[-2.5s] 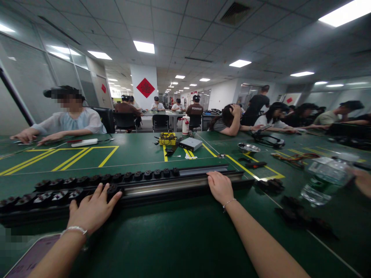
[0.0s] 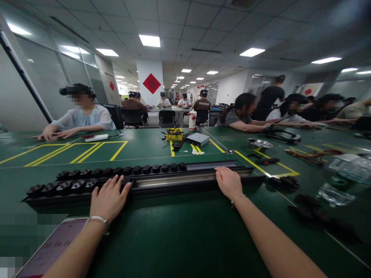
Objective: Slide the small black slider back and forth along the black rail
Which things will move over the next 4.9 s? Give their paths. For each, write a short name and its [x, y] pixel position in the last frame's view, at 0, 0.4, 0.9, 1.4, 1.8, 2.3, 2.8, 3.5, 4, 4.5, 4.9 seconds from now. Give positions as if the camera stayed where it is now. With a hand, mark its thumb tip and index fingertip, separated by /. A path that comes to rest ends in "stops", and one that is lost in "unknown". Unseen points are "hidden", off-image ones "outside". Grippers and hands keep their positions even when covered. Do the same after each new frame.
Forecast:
left hand: [128, 185]/[123, 177] [128, 185]/[123, 176] [129, 186]/[123, 176] [128, 188]/[126, 178] [128, 187]/[126, 176] [128, 188]/[127, 177] [130, 187]/[127, 176] [132, 186]/[126, 176] [131, 187]/[127, 181] [132, 188]/[131, 184] [132, 190]/[129, 184]

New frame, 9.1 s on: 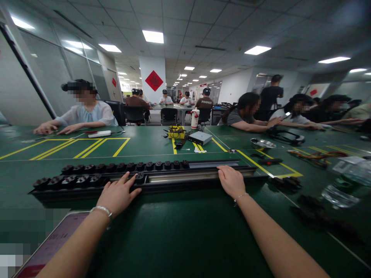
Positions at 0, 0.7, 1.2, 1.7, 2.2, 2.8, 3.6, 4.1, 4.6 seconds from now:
left hand: [140, 189]/[136, 176] [140, 189]/[136, 176] [142, 191]/[138, 175] [143, 190]/[139, 175] [143, 190]/[140, 175] [144, 190]/[142, 174] stops

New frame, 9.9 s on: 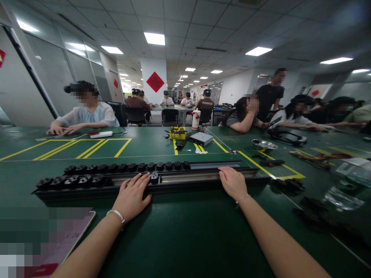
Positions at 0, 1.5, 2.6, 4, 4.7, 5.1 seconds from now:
right hand: [222, 172]/[218, 169] [222, 172]/[218, 169] [205, 178]/[202, 171] [202, 181]/[199, 173] unknown

